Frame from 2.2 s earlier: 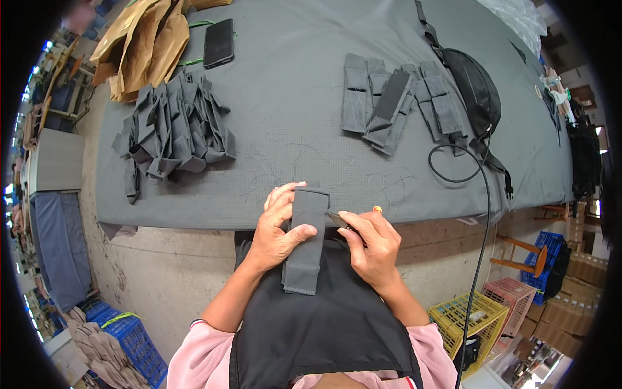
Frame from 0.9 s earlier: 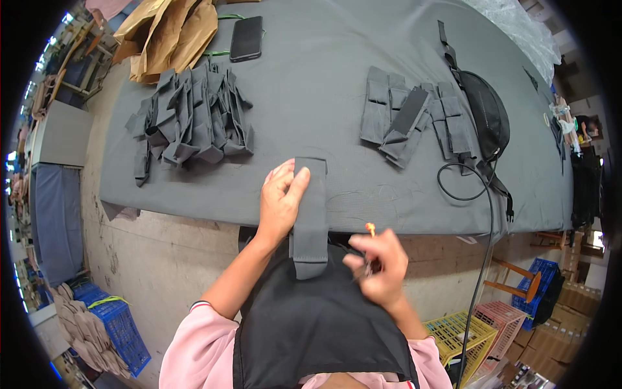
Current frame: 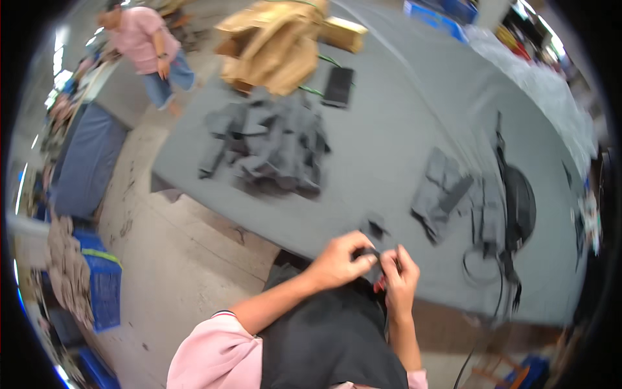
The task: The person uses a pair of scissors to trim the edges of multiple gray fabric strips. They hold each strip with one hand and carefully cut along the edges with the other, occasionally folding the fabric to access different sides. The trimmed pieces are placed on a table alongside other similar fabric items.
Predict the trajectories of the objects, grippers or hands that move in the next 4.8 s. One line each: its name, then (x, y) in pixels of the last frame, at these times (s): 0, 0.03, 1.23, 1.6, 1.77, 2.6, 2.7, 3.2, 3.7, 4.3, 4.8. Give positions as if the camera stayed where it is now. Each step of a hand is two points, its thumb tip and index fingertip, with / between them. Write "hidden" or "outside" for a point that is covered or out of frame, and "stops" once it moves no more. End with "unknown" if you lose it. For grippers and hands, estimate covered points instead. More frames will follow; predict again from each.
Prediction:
black thread snips with orange cord: (395, 265) (395, 266) (386, 259) (386, 259) (384, 260) (386, 264) (383, 264) (385, 266) (384, 266) (386, 269) (389, 277)
gray fabric strip: (371, 248) (374, 245) (363, 244) (364, 249) (364, 251) (368, 261) (367, 262) (367, 263) (366, 264) (368, 265) (372, 269)
left hand: (370, 258)/(368, 251) (373, 257)/(371, 251) (364, 245)/(355, 246) (367, 252)/(360, 249) (369, 258)/(365, 255) (369, 268)/(365, 266) (368, 269)/(364, 266) (369, 268)/(365, 265) (368, 270)/(364, 267) (370, 271)/(366, 268) (374, 273)/(373, 268)
right hand: (382, 255)/(381, 264) (386, 254)/(384, 264) (382, 263)/(392, 248) (384, 265)/(392, 250) (386, 269)/(391, 250) (392, 273)/(390, 257) (393, 273)/(392, 257) (395, 275)/(393, 259) (398, 278)/(393, 261) (395, 282)/(394, 264) (387, 280)/(382, 263)

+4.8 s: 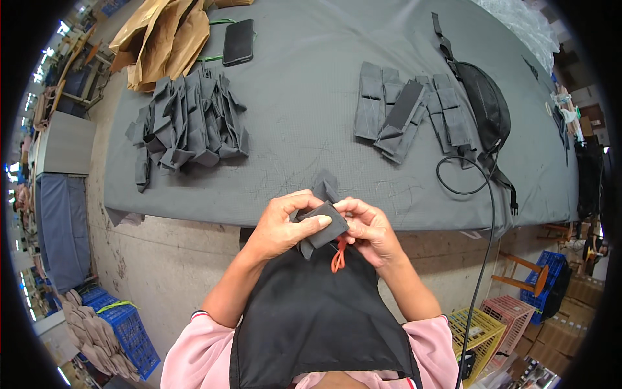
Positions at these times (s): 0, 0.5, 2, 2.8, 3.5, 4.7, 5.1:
black thread snips with orange cord: (348, 222) (377, 211) (369, 218) (335, 179) (370, 180) (357, 211) (352, 211)
gray fabric strip: (324, 218) (322, 207) (330, 207) (312, 188) (318, 183) (319, 190) (320, 191)
left hand: (326, 222)/(326, 217) (330, 213)/(327, 205) (328, 199)/(320, 199) (312, 168)/(324, 171) (322, 166)/(322, 179) (323, 167)/(325, 178) (325, 169)/(324, 181)
right hand: (346, 225)/(334, 208) (370, 221)/(372, 200) (365, 220)/(369, 206) (330, 175)/(334, 177) (360, 183)/(371, 169) (353, 216)/(359, 201) (352, 216)/(356, 204)

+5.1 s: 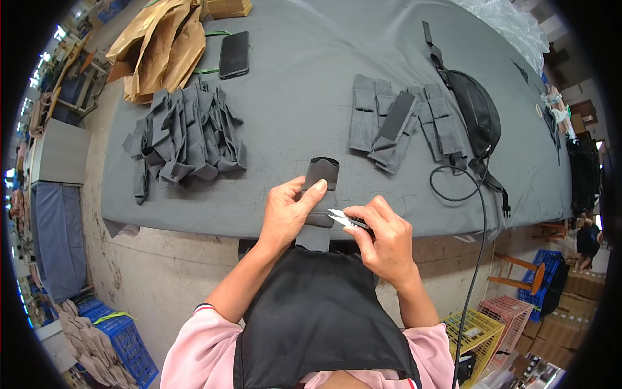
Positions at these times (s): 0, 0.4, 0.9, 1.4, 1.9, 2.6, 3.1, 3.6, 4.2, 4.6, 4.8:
black thread snips with orange cord: (350, 222) (357, 220) (334, 227) (357, 231) (343, 234) (362, 232) (377, 221) (370, 199) (362, 169) (384, 126) (390, 122)
gray fabric strip: (319, 203) (322, 206) (319, 210) (326, 217) (327, 218) (326, 212) (319, 196) (344, 201) (277, 165) hidden hidden
left hand: (323, 182)/(322, 193) (326, 184)/(325, 192) (323, 188)/(324, 196) (332, 195)/(336, 199) (334, 196)/(337, 201) (331, 191)/(335, 194) (293, 175)/(311, 188) (306, 231)/(314, 237) (279, 192)/(262, 154) (152, 128)/(142, 117) (158, 112)/(150, 100)
right hand: (350, 227)/(353, 215) (352, 225)/(354, 214) (345, 234)/(344, 220) (354, 237)/(354, 224) (345, 240)/(349, 228) (350, 235)/(361, 219) (361, 215)/(353, 213) (359, 194)/(354, 199) (356, 167)/(355, 161) (374, 128)/(390, 130) (379, 127)/(393, 128)

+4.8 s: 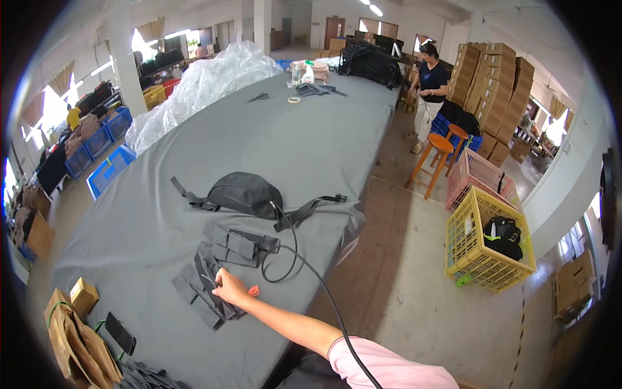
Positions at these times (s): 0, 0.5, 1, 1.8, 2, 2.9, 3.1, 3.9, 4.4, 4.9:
black thread snips with orange cord: (213, 282) (220, 333) (233, 346) (237, 332) (236, 337) (236, 346) (239, 356) (233, 368) (237, 365) (241, 367)
gray fabric strip: hidden hidden hidden hidden (254, 369) (235, 372) (238, 372) (238, 375) (240, 371) (245, 376)
gray fabric strip with black panel: (208, 278) (203, 342) (210, 353) (238, 359) (233, 363) (238, 384) (242, 386) (244, 388) stops
left hand: outside (195, 348)/(205, 330) (206, 363)/(211, 351) (244, 352)/(215, 342) (247, 360)/(218, 346) (210, 365)/(225, 365) (212, 366)/(229, 370) (217, 366)/(232, 376) (220, 365)/(234, 370) (222, 365)/(239, 370)
right hand: (213, 292)/(218, 282) (216, 349)/(214, 342) (224, 349)/(223, 353) (229, 352)/(223, 334) (235, 356)/(218, 338) (238, 360)/(226, 347) (239, 363)/(224, 348) (242, 367)/(226, 362) (245, 367)/(230, 360) (246, 367)/(235, 362)

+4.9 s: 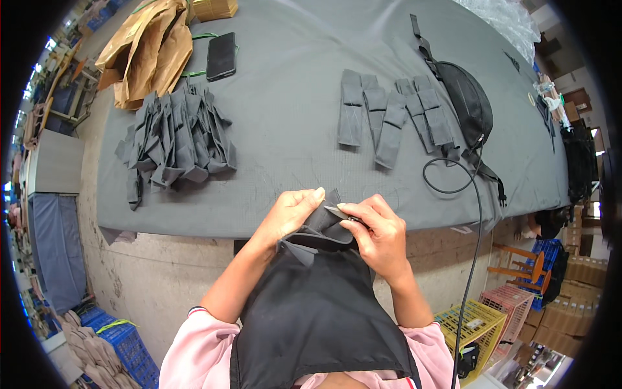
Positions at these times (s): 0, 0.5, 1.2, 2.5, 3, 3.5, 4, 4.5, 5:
black thread snips with orange cord: (343, 216) (329, 233) (353, 227) (346, 228) (347, 229) (342, 226) (339, 223) (338, 223) (351, 221)
gray fabric strip: (323, 222) (312, 237) (322, 221) (326, 193) (328, 198) (319, 191) stops
gray fabric strip with black panel: (315, 239) (303, 251) (312, 243) (342, 189) (343, 194) (335, 183) (332, 185) stops
left hand: (321, 189)/(324, 210) (322, 201)/(323, 223) (321, 201)/(327, 211) (320, 229)/(310, 193) (320, 233)/(320, 200) (323, 227)/(307, 193) (318, 226)/(301, 193) stops
right hand: (345, 221)/(347, 206) (344, 235)/(340, 223) (340, 237)/(341, 216) (356, 233)/(354, 219) (358, 235)/(355, 224) (349, 237)/(356, 227) (344, 230)/(349, 221) (343, 229)/(348, 219) (349, 229)/(353, 217)

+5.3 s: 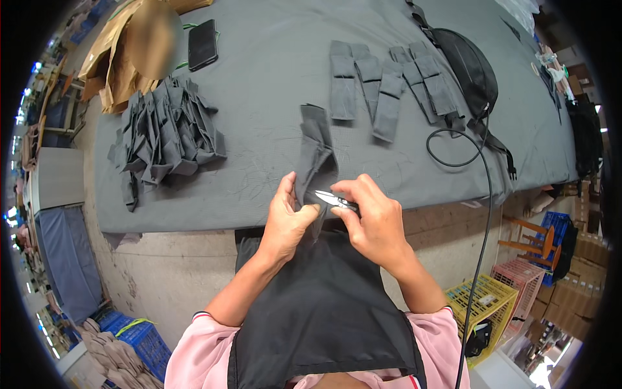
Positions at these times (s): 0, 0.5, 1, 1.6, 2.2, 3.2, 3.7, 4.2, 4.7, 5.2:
black thread snips with orange cord: (338, 201) (328, 183) (329, 208) (316, 221) (316, 218) (322, 224) (344, 217) (312, 256) (333, 221) (332, 200)
gray fabric strip: (309, 168) (281, 164) (277, 178) (270, 177) (269, 173) (275, 178) hidden hidden hidden hidden
gray fabric strip with black panel: (323, 161) (293, 155) (291, 161) (280, 160) (281, 164) (288, 163) (277, 153) (279, 161) (283, 157) (290, 159)
left hand: (315, 204)/(298, 172) (285, 168)/(313, 171) (273, 158)/(309, 156) (270, 158)/(295, 157) (271, 155)/(289, 162) (272, 162)/(302, 162) (260, 164)/(293, 160) (260, 159)/(285, 150) (264, 162)/(285, 151) (268, 170)/(287, 160)
right hand: (340, 209)/(341, 190) (313, 185)/(317, 179) (316, 220)/(327, 199) (320, 227)/(321, 211) (326, 227)/(324, 211) (322, 228)/(323, 216) (337, 219)/(341, 203) (312, 243)/(301, 239) (322, 225)/(331, 208) (330, 205)/(335, 192)

